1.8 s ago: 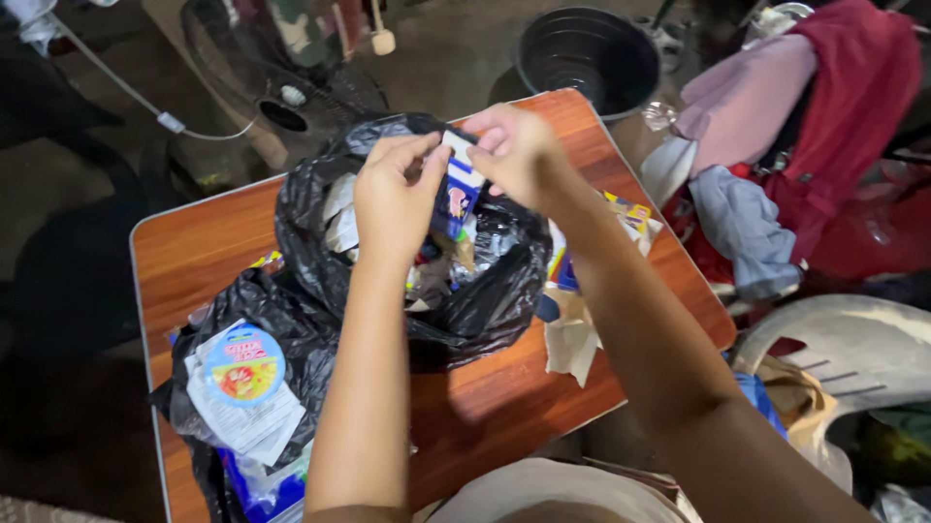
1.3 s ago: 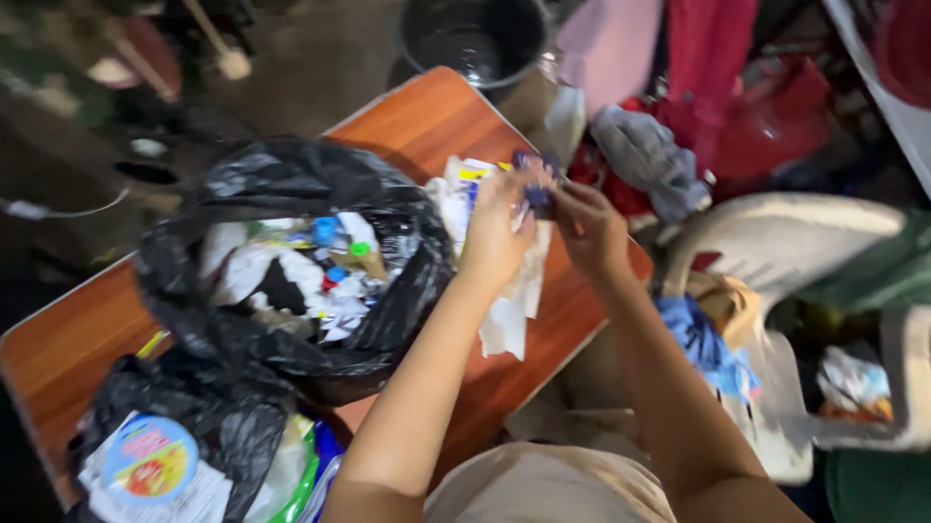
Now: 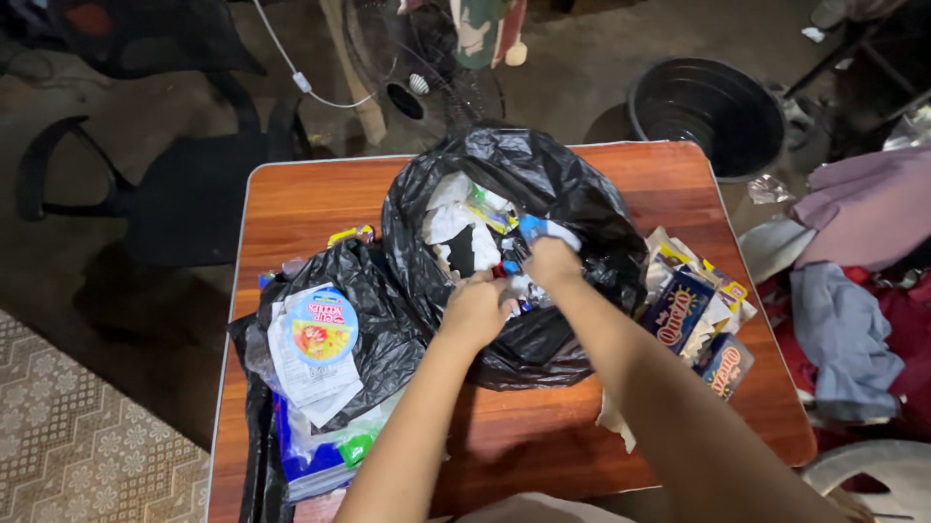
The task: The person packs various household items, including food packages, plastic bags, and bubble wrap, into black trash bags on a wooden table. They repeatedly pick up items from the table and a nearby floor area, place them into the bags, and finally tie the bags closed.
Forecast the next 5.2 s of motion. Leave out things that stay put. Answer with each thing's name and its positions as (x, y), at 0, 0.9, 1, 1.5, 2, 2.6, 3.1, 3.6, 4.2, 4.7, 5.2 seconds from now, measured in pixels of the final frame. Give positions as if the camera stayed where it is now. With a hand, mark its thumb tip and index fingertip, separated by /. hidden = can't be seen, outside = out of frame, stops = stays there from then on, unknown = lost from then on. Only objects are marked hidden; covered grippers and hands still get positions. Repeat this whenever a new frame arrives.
open black trash bag: (512, 259) (512, 259) (512, 259) (512, 259) (512, 259) (512, 259) (500, 264) (492, 245) (484, 236) (484, 236) (492, 227)
brown cardboard piece: hidden (575, 285) (600, 292) (713, 296) (727, 357) (715, 371) (713, 356) stops
blue Quezo cheese box: hidden hidden hidden hidden hidden hidden hidden (513, 205) (576, 243) (611, 395) (578, 386)
left hand: (513, 304)/(511, 284) (537, 270)/(541, 277) (545, 273)/(548, 282) (687, 312)/(674, 275) (727, 358)/(722, 336) (506, 221)/(509, 211) (419, 163)/(446, 123) (407, 158)/(439, 106) (502, 185)/(490, 141) (589, 395)/(564, 361) (548, 324)/(534, 325)
right hand: (525, 263)/(537, 252) (624, 291)/(655, 230) (645, 296)/(685, 231) (740, 366)/(765, 320) (701, 381)/(720, 385) (732, 363)/(756, 391) (501, 255)/(494, 232) (511, 228)/(522, 202) (596, 286)/(606, 267) (634, 412)/(630, 382) (608, 296)/(610, 298)

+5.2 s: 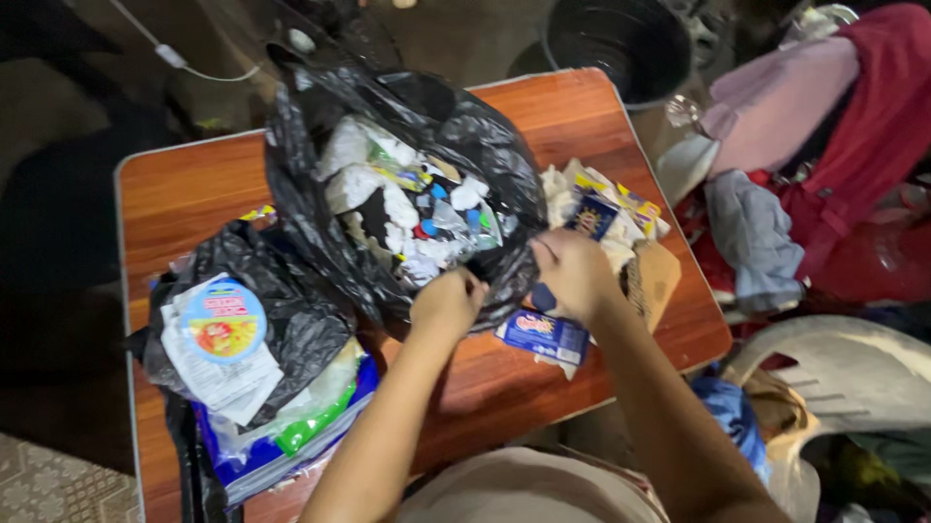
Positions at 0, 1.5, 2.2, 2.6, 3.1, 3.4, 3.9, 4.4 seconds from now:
open black trash bag: (407, 200) (395, 208) (395, 208) (395, 208) (395, 208) (396, 192) (370, 209) (370, 209)
foil-lined paper tray: hidden (435, 150) (522, 298) (539, 331) stops
clear wrapper with blue strip: hidden (400, 180) (413, 260) (413, 240) (427, 227) (424, 169) stops
left hand: (486, 287)/(474, 291) (400, 154)/(364, 136) (419, 262)/(408, 245) (414, 235)/(386, 219) (420, 241)/(410, 243) (409, 306)/(401, 289) (392, 268)/(388, 257) (370, 235)/(363, 220)
right hand: (536, 247)/(539, 249) (467, 161)/(438, 148) (543, 323)/(546, 312) (544, 358)/(545, 346) (466, 252)/(450, 241) (443, 260)/(419, 240) (424, 252)/(413, 227) (431, 199)/(428, 196)

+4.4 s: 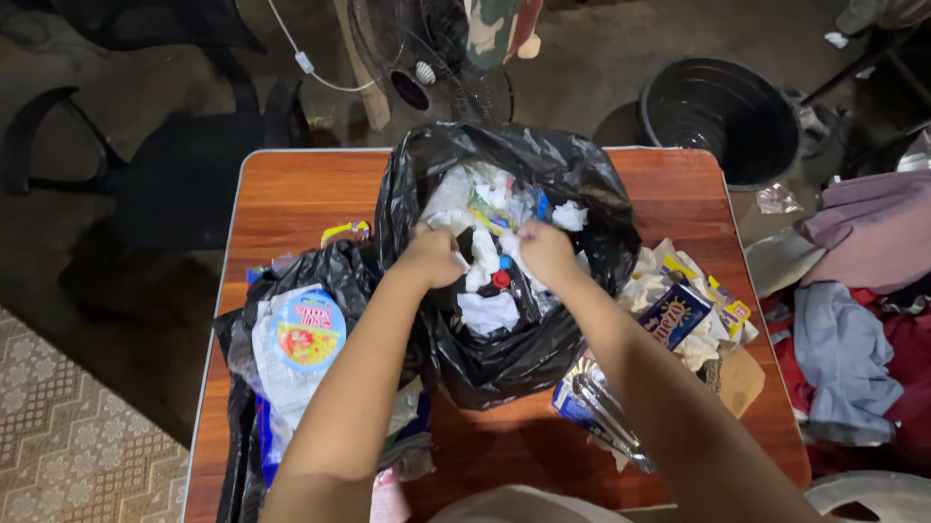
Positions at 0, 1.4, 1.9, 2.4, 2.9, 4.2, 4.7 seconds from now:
open black trash bag: (506, 261) (506, 261) (506, 261) (506, 261) (506, 261) (488, 251) (512, 242)
crumpled white paper: (569, 216) (497, 226) (497, 229) (599, 320) (667, 417) (695, 479) (695, 479)
translucent white plastic bag: (452, 196) (434, 145) (427, 147) (464, 206) stops
left hand: (458, 261)/(453, 244) (426, 120)/(437, 138) (443, 173)/(432, 141) (485, 246)/(459, 195) (602, 382)/(589, 347) (446, 268)/(412, 250) (500, 241)/(489, 242)
right hand: (525, 240)/(522, 235) (487, 228)/(479, 211) (498, 218)/(488, 218) (634, 261)/(620, 267) (636, 339)/(632, 342) (602, 328)/(644, 300) (484, 277)/(501, 241)

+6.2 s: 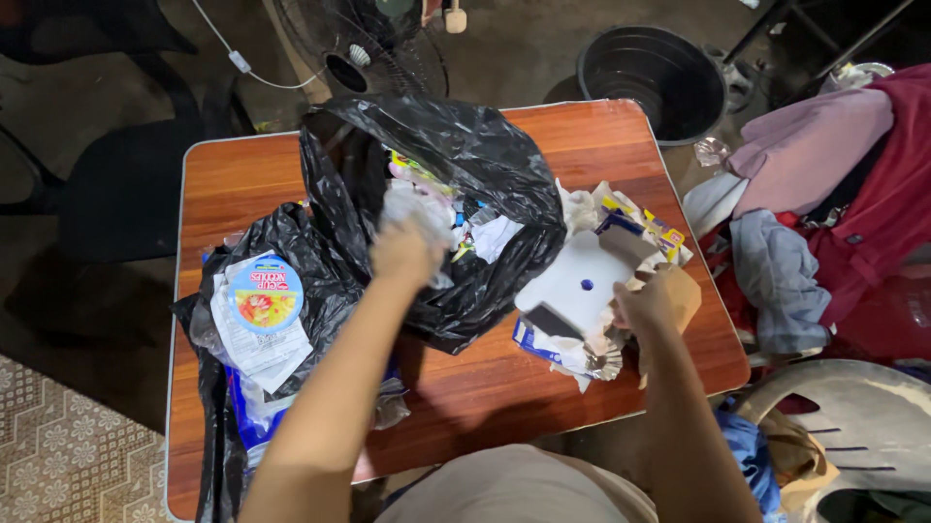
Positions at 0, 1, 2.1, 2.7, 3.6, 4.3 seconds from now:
open black trash bag: (433, 215) (441, 218) (449, 220) (428, 216) (436, 220) (456, 220)
white card with hole: (582, 285) (548, 269) stops
foil-lined paper tray: hidden hidden (405, 206) (495, 201) (579, 314) (579, 314)
translucent white plastic bag: (417, 221) (452, 229) (469, 236) stops
left hand: (441, 248)/(409, 213) (347, 246)/(337, 208) (375, 230)/(367, 195) (452, 223)/(448, 201) (359, 196)/(338, 189) (382, 208)/(340, 110)
right hand: (615, 286)/(629, 282) (468, 249)/(449, 211) (433, 227)/(419, 203) (541, 173)/(537, 176) (534, 215)/(533, 208) (526, 227)/(521, 220)

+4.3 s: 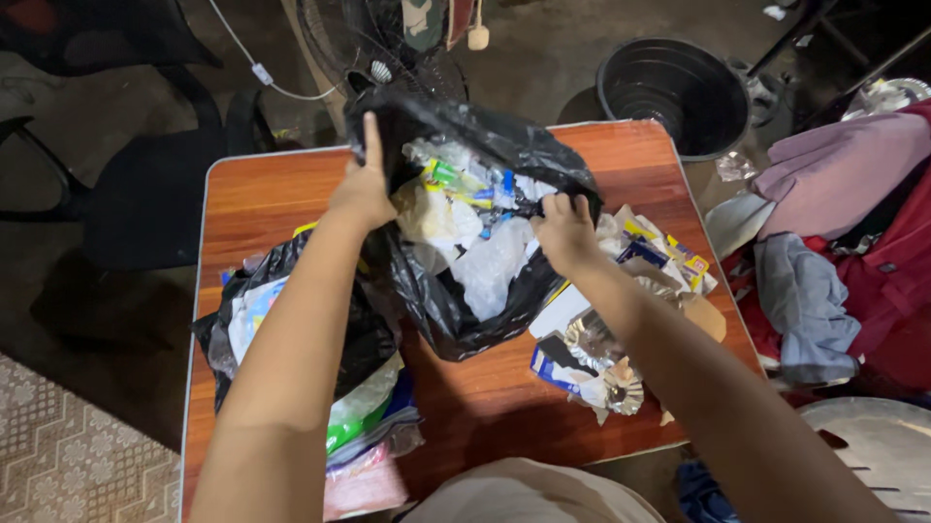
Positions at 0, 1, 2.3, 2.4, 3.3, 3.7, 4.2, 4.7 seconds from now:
open black trash bag: (473, 225) (447, 199) (483, 202) (482, 203) (473, 196) (472, 220) (469, 222) (483, 220)
white paper scrap: (534, 190) (673, 294) hidden hidden hidden hidden hidden hidden
stack of plastic wrappers with noodle lid: (276, 341) (276, 341) (276, 341) (276, 341) (276, 341) (276, 341) (276, 341) (298, 357)
left hand: (399, 211)/(361, 112) (613, 314)/(611, 281) (379, 141)/(392, 86) (377, 144)/(386, 85) (369, 140)/(378, 99) (389, 175)/(374, 132) (346, 188)/(333, 136) (320, 284)/(298, 248)
right hand: (544, 233)/(539, 226) (643, 283)/(639, 263) (529, 184)/(537, 153) (515, 213)/(517, 163) (453, 233)/(443, 196) (440, 224)/(438, 207) (482, 253)/(456, 212) (420, 305)/(432, 330)

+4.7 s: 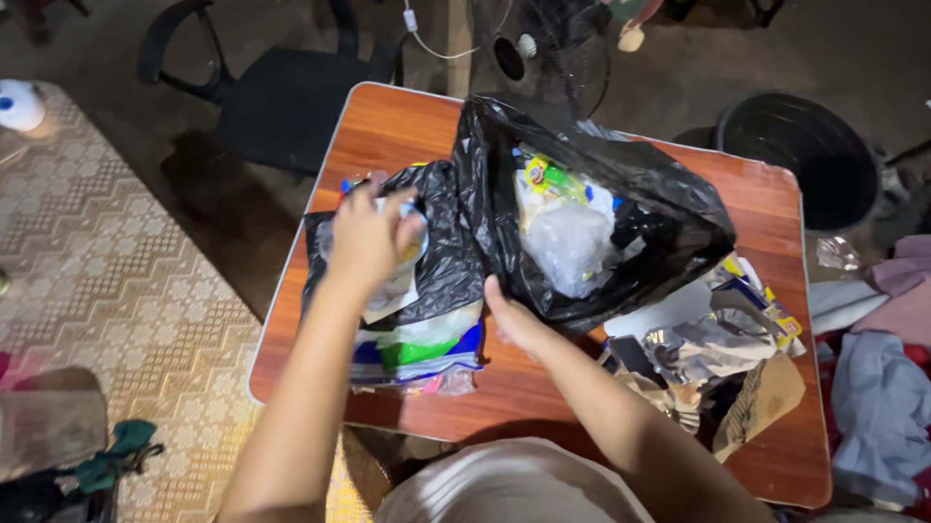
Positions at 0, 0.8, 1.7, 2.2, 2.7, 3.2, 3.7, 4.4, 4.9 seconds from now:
open black trash bag: (585, 215) (585, 215) (585, 215) (585, 215) (585, 215) (585, 215) (565, 178) (552, 157) (542, 203)
stack of plastic wrappers with noodle lid: (407, 273) (406, 281) (410, 284) (405, 264) (503, 247) (604, 300) (611, 303) (619, 236) (645, 194)
left hand: (419, 225)/(410, 186) (445, 302)/(421, 250) (408, 283)/(347, 297) (392, 267)/(369, 270) (480, 254)/(473, 220) (593, 280)/(527, 217) (529, 187)/(529, 180) (498, 123)/(573, 84) (472, 115)/(490, 119)
right hand: (490, 279)/(488, 308) (445, 270)/(433, 280) (437, 279)/(428, 288) (431, 263)/(427, 257) (543, 275)/(528, 255) (619, 323)/(594, 309) (631, 322)/(601, 313) (657, 254)/(631, 249) (647, 210)/(625, 205)

